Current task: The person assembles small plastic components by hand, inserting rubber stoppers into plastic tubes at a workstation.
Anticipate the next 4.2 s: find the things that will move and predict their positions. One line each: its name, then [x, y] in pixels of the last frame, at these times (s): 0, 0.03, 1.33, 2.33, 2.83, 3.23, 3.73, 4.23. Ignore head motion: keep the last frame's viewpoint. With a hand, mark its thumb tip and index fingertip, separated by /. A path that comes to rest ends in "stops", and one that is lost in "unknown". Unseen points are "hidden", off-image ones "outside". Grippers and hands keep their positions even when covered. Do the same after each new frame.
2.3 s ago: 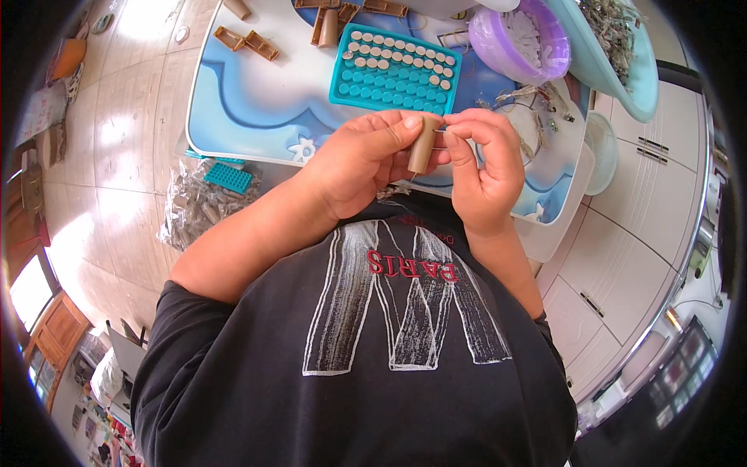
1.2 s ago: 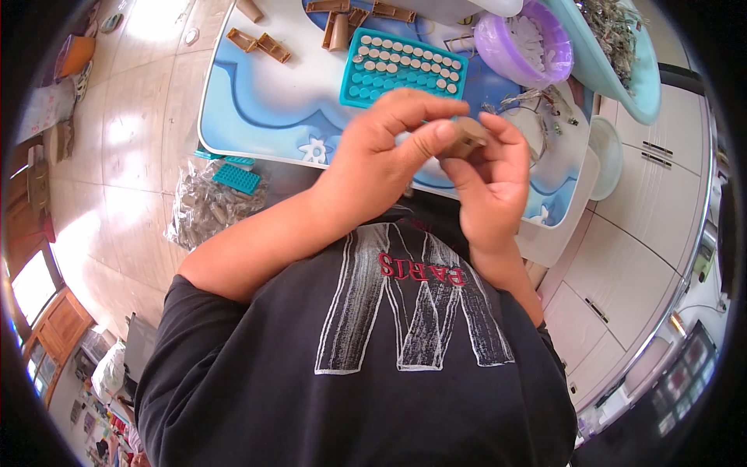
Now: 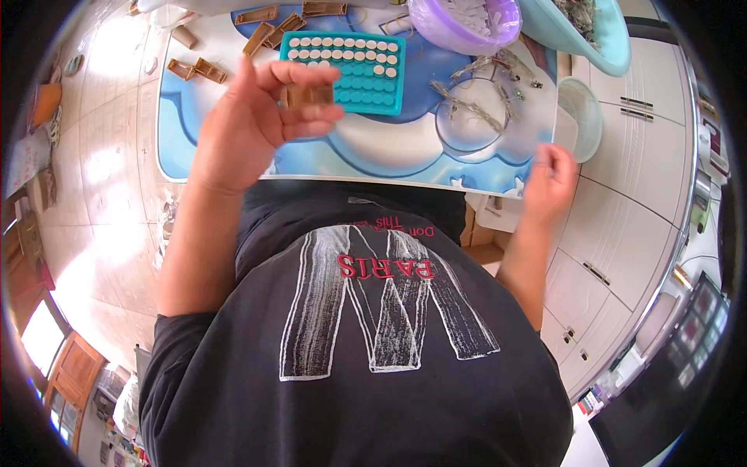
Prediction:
bundle of thin wires: hidden hidden hidden [370, 203] [369, 196] [364, 201] [355, 201] [335, 201]
left hand: [266, 61]/[313, 71] [274, 68]/[315, 80] [375, 117]/[384, 124] [385, 127]/[387, 142] [383, 125]/[386, 138] [382, 128]/[384, 140] [386, 153]/[384, 152] [381, 159]/[378, 157]
right hand: [544, 149]/[551, 147] [525, 147]/[536, 142] [388, 166]/[385, 162] [397, 140]/[402, 125] [397, 139]/[403, 128] [398, 143]/[409, 135] stops

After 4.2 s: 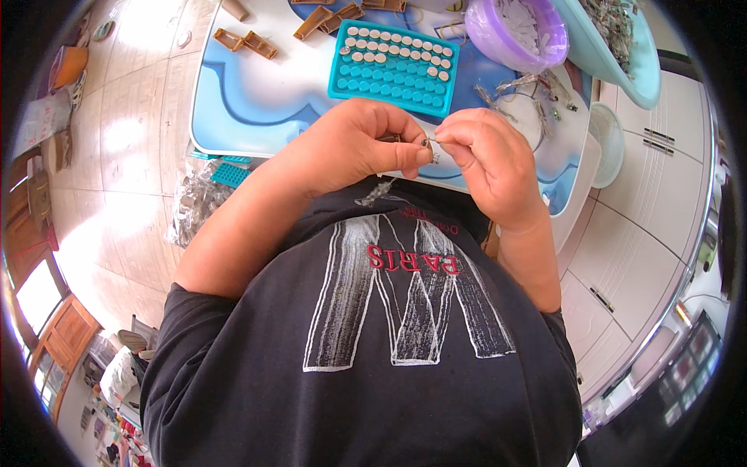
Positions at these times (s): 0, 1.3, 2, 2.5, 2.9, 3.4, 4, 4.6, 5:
brown plastic casing: hidden [392, 137] [397, 132] [382, 108] [386, 111] [387, 121] [393, 134] [382, 115] [382, 113]
bundle of thin wires: [376, 193] [368, 192] [368, 185] [375, 182] [378, 188] [378, 179] [378, 185] [365, 173] [365, 171]
small wired LED component: [432, 145] [398, 114] [403, 105] hidden hidden hidden hidden hidden hidden
silver button cell: [433, 71] [433, 71] [433, 71] [433, 71] [433, 71] [433, 71] [433, 71] [424, 82] [385, 102]
left hand: [428, 158]/[423, 155] [375, 79]/[423, 96] [393, 105]/[412, 94] [370, 80]/[380, 62] [373, 83]/[385, 63] [377, 92]/[391, 85] [393, 112]/[408, 107] [373, 98]/[387, 89] [373, 99]/[387, 90]
right hand: [446, 144]/[453, 137] [412, 124]/[415, 113] [418, 118]/[429, 105] [383, 155]/[410, 125] [390, 149]/[398, 135] [391, 143]/[394, 133] [409, 118]/[415, 114] [430, 86]/[434, 78] [395, 113]/[398, 104]

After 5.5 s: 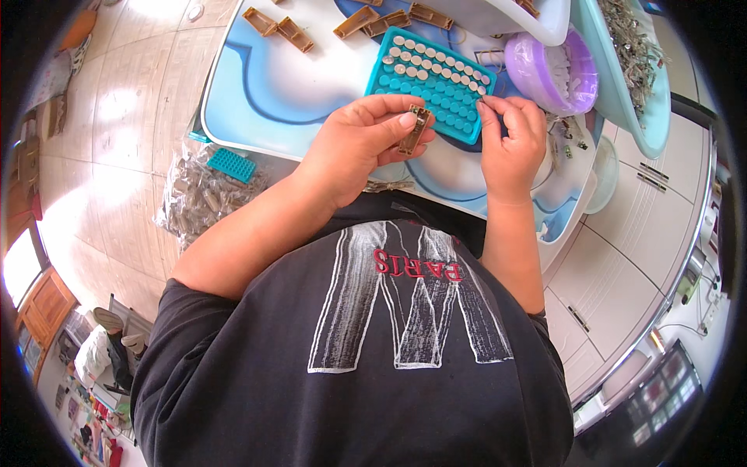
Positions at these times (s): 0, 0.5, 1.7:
silver button cell: [480, 100] [421, 117] hidden
silver button cell: [481, 90] [481, 90] [438, 112]
right hand: [481, 107]/[489, 103] [429, 125]/[437, 118] [446, 117]/[457, 113]

